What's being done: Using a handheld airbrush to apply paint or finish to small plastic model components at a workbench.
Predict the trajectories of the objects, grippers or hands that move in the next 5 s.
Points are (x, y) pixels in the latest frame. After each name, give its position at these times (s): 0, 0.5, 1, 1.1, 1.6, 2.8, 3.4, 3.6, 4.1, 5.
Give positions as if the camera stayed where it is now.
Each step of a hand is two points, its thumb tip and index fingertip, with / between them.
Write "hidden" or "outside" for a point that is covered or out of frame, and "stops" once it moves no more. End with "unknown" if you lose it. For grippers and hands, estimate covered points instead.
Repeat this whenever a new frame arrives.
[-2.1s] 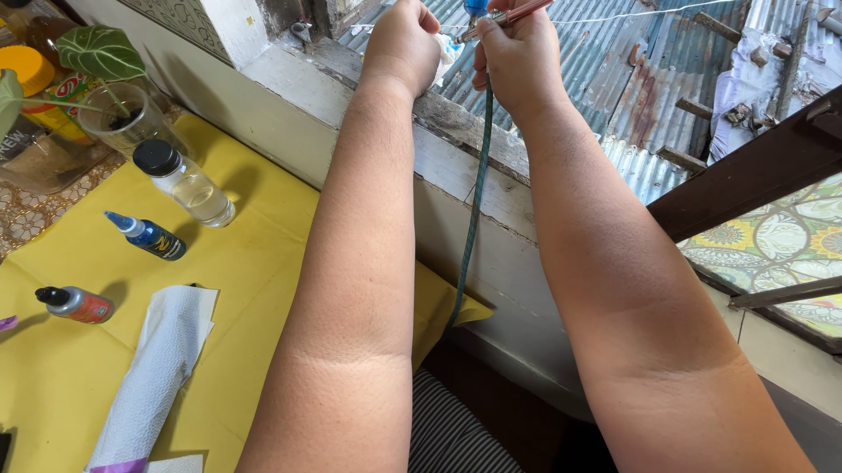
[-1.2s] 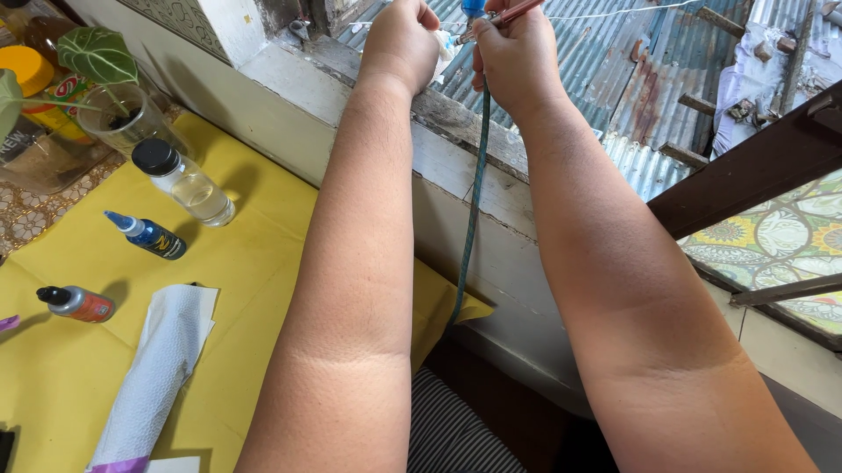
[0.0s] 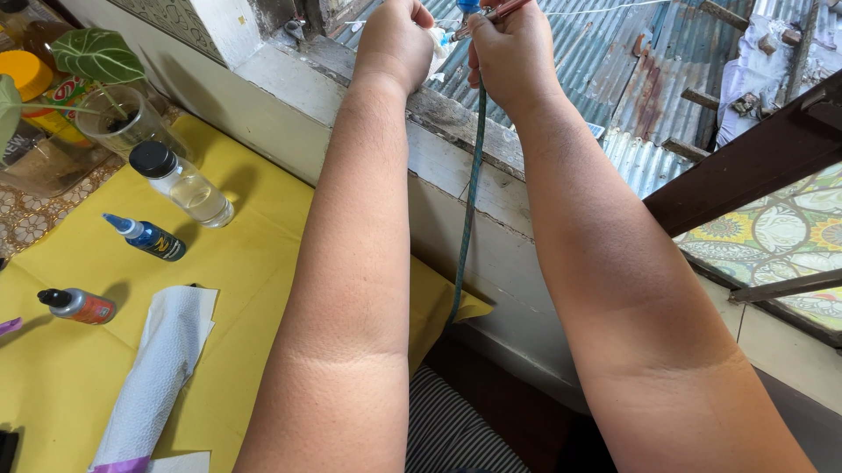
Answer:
blue-stained white tissue: (439, 47) (439, 47) (440, 46) (439, 45) (440, 41) (444, 44) (444, 46) (444, 46) (440, 28) (444, 24)
right hand: (477, 18)/(471, 11) (475, 22)/(471, 23) (473, 24)/(468, 53) (473, 24)/(464, 38) (480, 8)/(474, 16) (478, 11)/(468, 19) (476, 15)/(469, 27) (475, 14)/(469, 23) outside/(490, 44) outside/(477, 19)

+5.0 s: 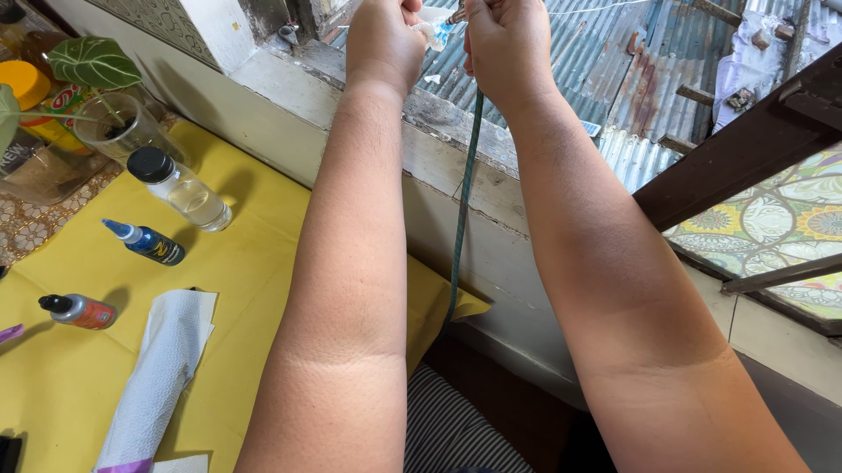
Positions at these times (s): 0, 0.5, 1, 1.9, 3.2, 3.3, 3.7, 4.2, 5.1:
right hand: outside/(466, 21) outside/(466, 33) (472, 3)/(464, 21) (477, 1)/(474, 40) (477, 7)/(476, 52) (477, 10)/(475, 52) (482, 15)/(482, 49) (488, 7)/(485, 46) (489, 8)/(489, 46)

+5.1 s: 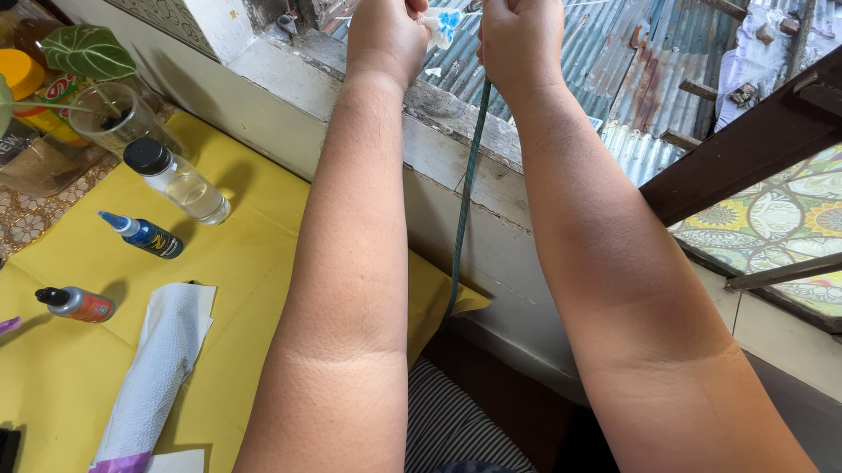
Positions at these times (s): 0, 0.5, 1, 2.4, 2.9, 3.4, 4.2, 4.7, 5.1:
airbrush with blue paint cup: hidden outside outside outside (441, 74) (384, 180) (357, 349) (350, 361) (351, 388)
blue-stained white tissue: (442, 25) outside (433, 12) outside (318, 248) (254, 400) (254, 359) (257, 352) (258, 352)
left hand: (417, 29)/(422, 16) (405, 9)/outside (414, 24)/(432, 29) outside/(412, 0) (306, 258)/(311, 245) (254, 404)/(249, 388) (247, 368)/(248, 356) (250, 364)/(249, 351) (251, 368)/(255, 356)
right hand: outside/(492, 34) outside outside outside (456, 32)/(470, 55) (402, 199)/(390, 182) (339, 360)/(337, 362) (333, 373)/(334, 376) (345, 407)/(338, 406)

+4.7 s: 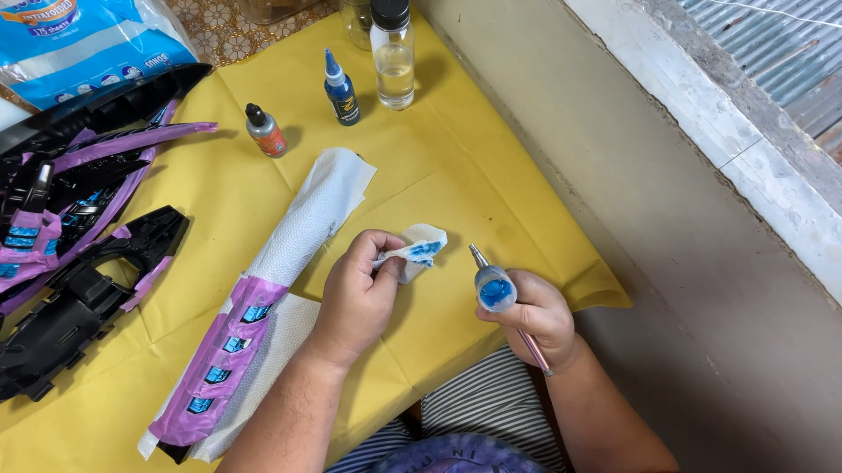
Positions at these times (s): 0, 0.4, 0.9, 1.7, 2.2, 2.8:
airbrush with blue paint cup: (501, 300) (484, 324) (482, 320) (518, 244) (518, 251) (517, 283)
blue-stained white tissue: (418, 250) (418, 250) (409, 252) (416, 264) (417, 276) (418, 273)
left hand: (395, 258)/(400, 246) (396, 262)/(401, 253) (396, 268)/(393, 260) (409, 271)/(410, 248) (394, 275)/(396, 253) (286, 139)/(267, 126)
right hand: (478, 302)/(480, 306) (471, 339)/(466, 335) (467, 330)/(459, 338) (509, 254)/(502, 247) (501, 261)/(496, 256) (507, 310)/(493, 298)

